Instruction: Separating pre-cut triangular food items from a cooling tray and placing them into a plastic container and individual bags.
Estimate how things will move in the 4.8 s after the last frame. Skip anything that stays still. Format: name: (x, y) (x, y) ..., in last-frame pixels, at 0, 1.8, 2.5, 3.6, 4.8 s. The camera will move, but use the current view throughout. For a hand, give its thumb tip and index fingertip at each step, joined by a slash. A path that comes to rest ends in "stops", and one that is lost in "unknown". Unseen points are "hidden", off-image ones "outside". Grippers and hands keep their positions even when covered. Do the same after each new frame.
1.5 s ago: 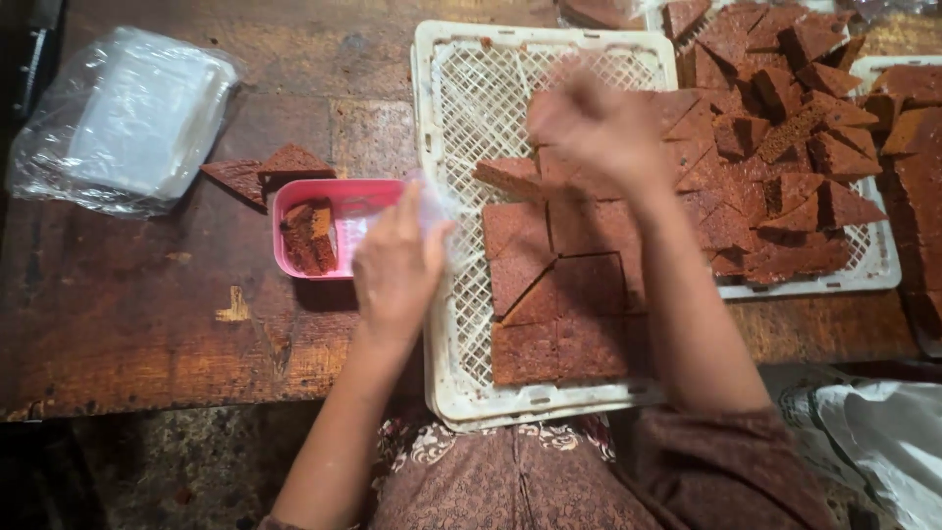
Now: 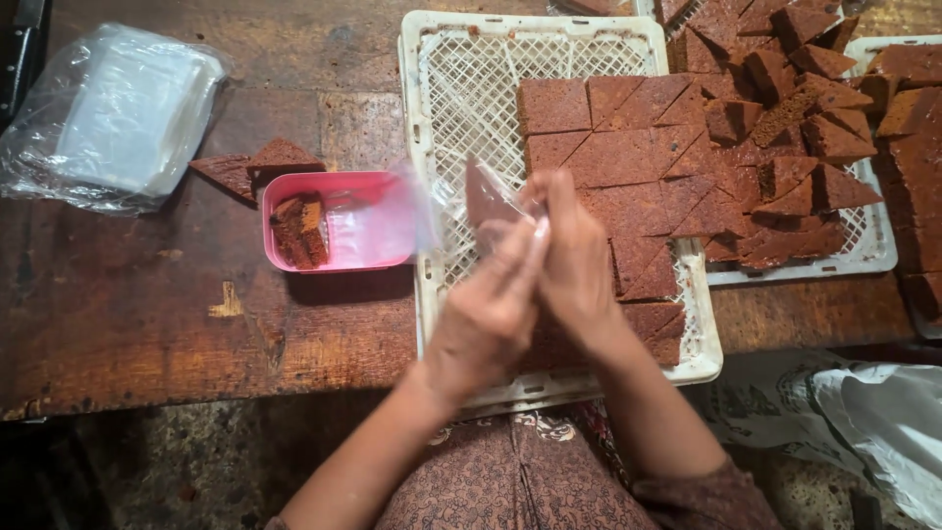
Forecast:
triangular brown cake piece: (511, 224) (511, 224) (539, 261) (712, 54) hidden
triangular brown cake piece: (501, 270) (501, 270) (501, 270) (501, 270) (507, 194)
left hand: (526, 281)/(557, 232) (417, 196)/(386, 197) (391, 216)/(400, 205) (427, 216)/(409, 176) (526, 280)/(556, 237)
right hand: (513, 235)/(519, 198) (699, 78)/(727, 70) (549, 276)/(541, 241) (618, 120)/(664, 57) (517, 224)/(536, 189)

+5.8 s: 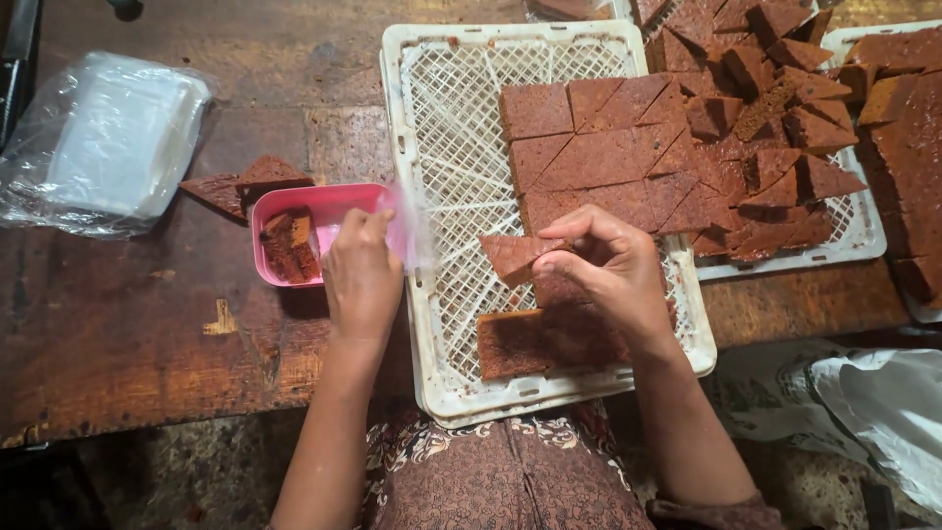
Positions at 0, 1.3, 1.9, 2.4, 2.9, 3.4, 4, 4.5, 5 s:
triangular brown cake piece: (499, 334) (497, 274) (502, 255) (672, 81) hidden hidden hidden hidden hidden
triangular brown cake piece: (525, 358) (525, 358) (525, 358) (525, 358) (516, 316) (494, 263) (550, 208) outside outside
square brown cake piece: (536, 110) (536, 110) (536, 110) (536, 110) (536, 110) (536, 110) (536, 110) (536, 110) (552, 135)
small clear plastic bag: hidden (407, 231) (408, 221) (608, 103) hidden hidden hidden hidden hidden
small clear plastic bag: hidden hidden hidden hidden (406, 221) (449, 246) (572, 205) outside outside
left hand: (381, 240)/(394, 221) (381, 225)/(388, 218) (408, 253)/(425, 205) (416, 235)/(425, 206) (401, 226)/(394, 222) (430, 264)/(432, 203) (369, 229)/(391, 195) (391, 227)/(392, 197) (396, 231)/(401, 213)
right hand: (535, 269)/(544, 242) (513, 300)/(520, 272) (512, 278)/(509, 242) (662, 101)/(693, 100) (514, 330)/(516, 310) (504, 278)/(506, 252) (575, 232)/(556, 205) (567, 64)/(547, 41) (569, 169)/(569, 135)

